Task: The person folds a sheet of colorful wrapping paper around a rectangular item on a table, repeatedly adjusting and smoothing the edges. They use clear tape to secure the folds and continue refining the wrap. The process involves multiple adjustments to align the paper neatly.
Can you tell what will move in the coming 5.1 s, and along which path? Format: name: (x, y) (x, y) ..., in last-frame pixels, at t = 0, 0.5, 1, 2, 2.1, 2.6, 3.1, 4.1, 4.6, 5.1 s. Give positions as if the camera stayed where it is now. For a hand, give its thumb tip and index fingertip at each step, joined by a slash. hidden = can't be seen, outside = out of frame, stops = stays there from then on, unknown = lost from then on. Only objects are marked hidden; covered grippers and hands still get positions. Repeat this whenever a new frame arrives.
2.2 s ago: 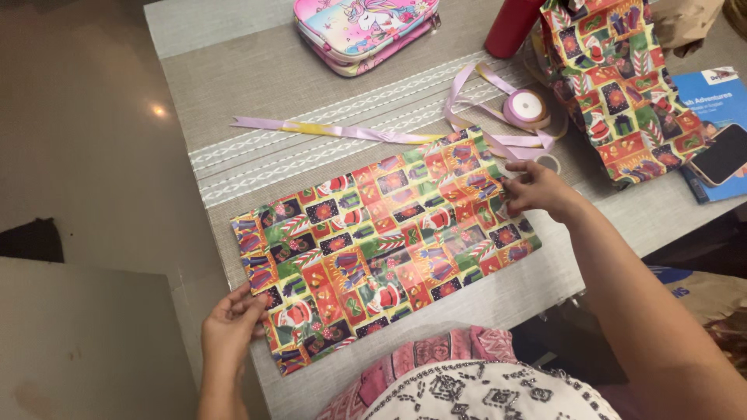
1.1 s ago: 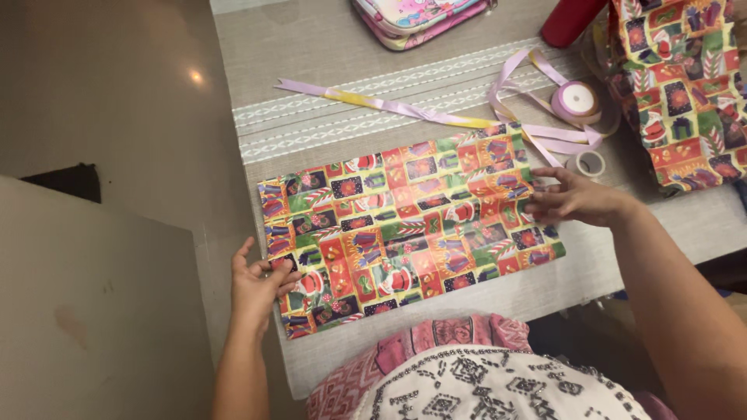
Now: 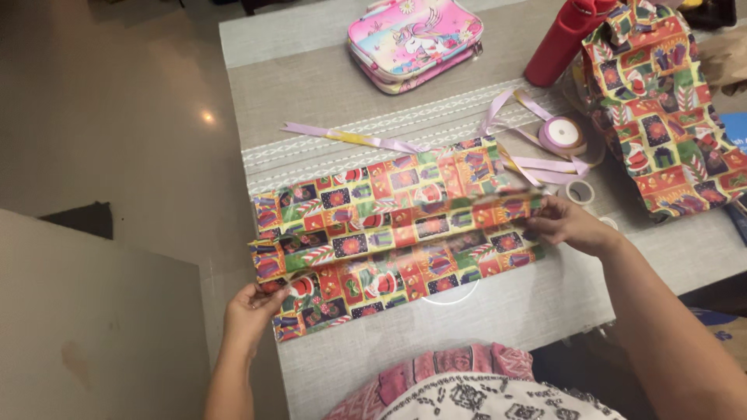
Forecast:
left hand: (283, 292)/(278, 288) (286, 287)/(282, 287) (282, 290)/(280, 282) (278, 283)/(267, 260) (276, 278)/(262, 259) (283, 290)/(261, 260) (285, 287)/(258, 260) (420, 272)/(402, 238) (419, 275)/(402, 240) (388, 275)/(368, 246)
right hand: (533, 221)/(527, 215) (523, 226)/(521, 224) (528, 226)/(522, 222) (553, 232)/(526, 210) (560, 194)/(525, 202) (523, 224)/(525, 204) (522, 228)/(534, 207) (424, 269)/(410, 236) (426, 251)/(411, 221) (411, 276)/(399, 240)

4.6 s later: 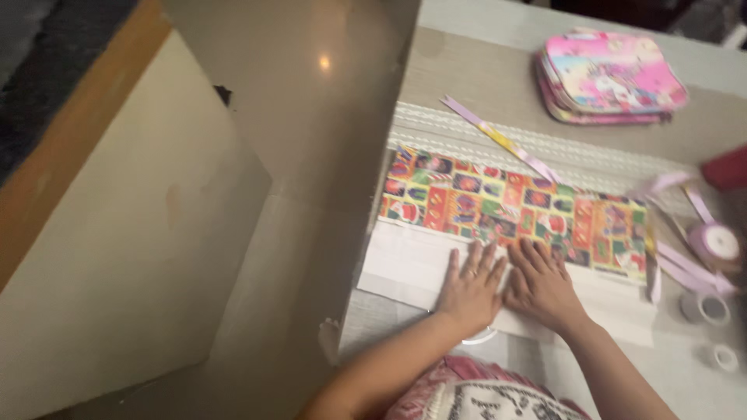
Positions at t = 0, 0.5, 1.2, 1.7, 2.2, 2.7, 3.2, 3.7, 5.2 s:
colorful Christmas wrapping paper sheet: (509, 241) (501, 245) (502, 246) (507, 248) (501, 248) (504, 247) (498, 244) (498, 245) (493, 249)
left hand: (500, 297)/(501, 258) (473, 281)/(468, 245) (469, 281)/(465, 246) (471, 285)/(469, 248) (479, 293)/(489, 257) (469, 287)/(460, 245) (414, 266)/(397, 233) (390, 262)/(377, 232) (366, 245)/(354, 231)
right hand: (514, 279)/(515, 245) (493, 293)/(500, 256) (492, 290)/(496, 254) (494, 292)/(502, 255) (491, 293)/(497, 257) (511, 296)/(516, 259) (582, 310)/(597, 276) (623, 325)/(655, 319) (636, 322)/(634, 324)

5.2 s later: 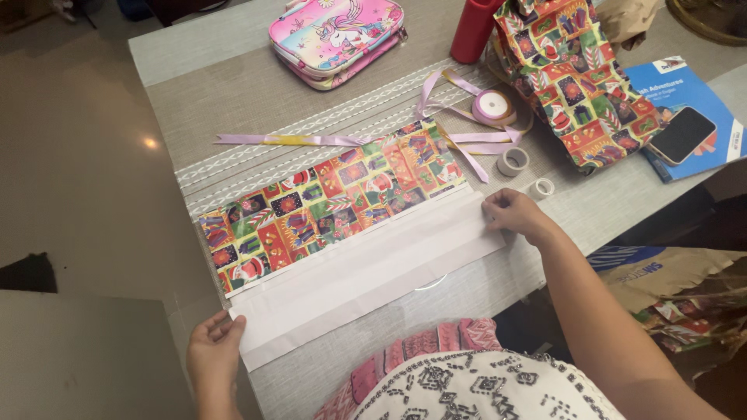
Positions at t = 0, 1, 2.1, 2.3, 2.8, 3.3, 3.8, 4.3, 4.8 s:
left hand: (241, 319)/(224, 314) (251, 321)/(225, 313) (269, 315)/(281, 287) (274, 313)/(280, 284) (305, 308)/(303, 278) (324, 304)/(302, 277) (331, 305)/(301, 278) (333, 305)/(300, 279) (340, 301)/(305, 276)
right hand: (485, 206)/(487, 207) (475, 214)/(491, 200) (479, 208)/(492, 196) (475, 211)/(489, 195) (422, 232)/(419, 207) (434, 224)/(440, 187) (460, 216)/(466, 176) (466, 215)/(469, 175) (473, 217)/(474, 178)

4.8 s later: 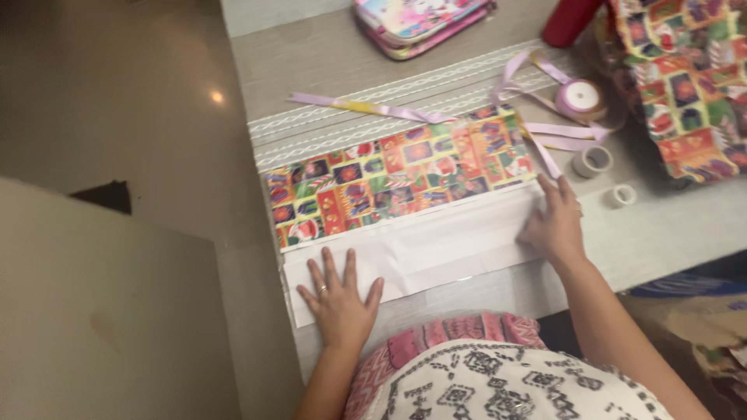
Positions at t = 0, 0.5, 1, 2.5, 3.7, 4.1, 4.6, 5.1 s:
left hand: (380, 281)/(349, 251) (376, 286)/(347, 253) (378, 285)/(349, 253) (392, 288)/(381, 251) (334, 274)/(291, 252) (369, 265)/(338, 233) (371, 250)/(346, 220) (324, 247)/(283, 229)
right hand: (533, 218)/(543, 176) (541, 213)/(553, 179) (543, 218)/(554, 192) (403, 269)/(392, 235) (512, 225)/(525, 188) (462, 237)/(475, 196) (403, 253)/(394, 215) (395, 256)/(383, 221)

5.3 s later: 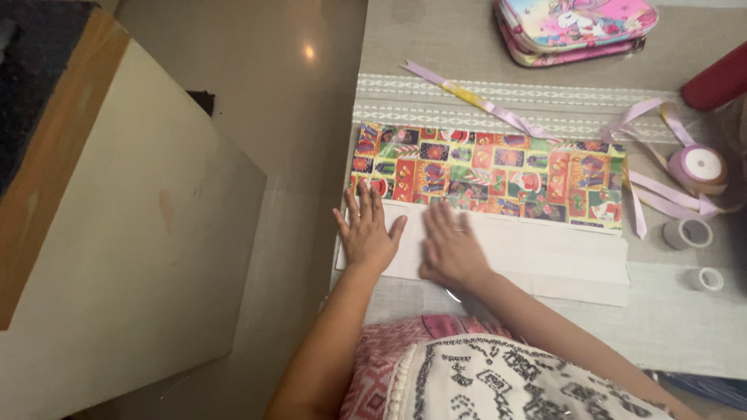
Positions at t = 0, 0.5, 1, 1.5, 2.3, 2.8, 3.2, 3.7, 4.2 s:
left hand: (403, 218)/(371, 188) (396, 217)/(372, 187) (393, 216)/(364, 188) (374, 285)/(376, 223) (359, 221)/(352, 215) (341, 231)/(359, 206) (354, 233)/(360, 210) (354, 220)/(360, 208) (364, 204)/(350, 205)
right hand: (428, 248)/(431, 211) (482, 256)/(492, 210) (574, 253)/(598, 221) (582, 306)/(586, 245) (614, 279)/(600, 242) (632, 273)/(607, 244) (624, 268)/(623, 241) (616, 250)/(625, 228) (615, 230)/(623, 235)

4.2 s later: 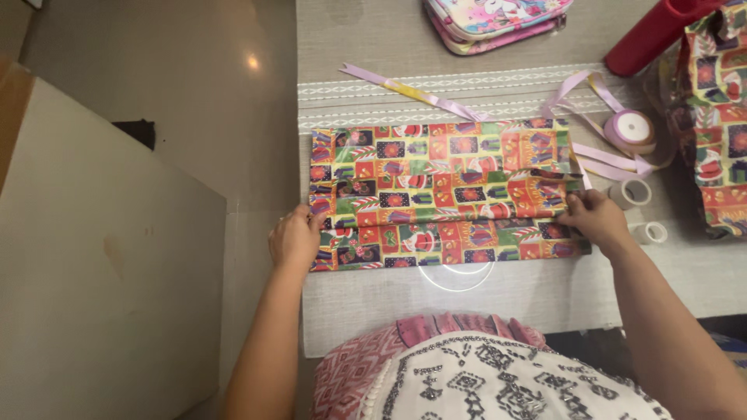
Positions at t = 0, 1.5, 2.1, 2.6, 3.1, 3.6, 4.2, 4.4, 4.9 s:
left hand: (323, 214)/(309, 217) (319, 243)/(316, 230) (318, 247)/(322, 228) (327, 224)/(317, 225) (324, 221)/(307, 223) (332, 203)/(328, 194) (440, 239)/(440, 204) (442, 238)/(441, 203) (430, 239)/(427, 203)
right hand: (566, 202)/(575, 205) (579, 240)/(582, 187) (576, 245)/(567, 207) (568, 217)/(569, 212) (564, 215)/(576, 196) (557, 217)/(579, 187) (560, 209)/(582, 170) (484, 223)/(492, 193) (453, 230)/(445, 196)

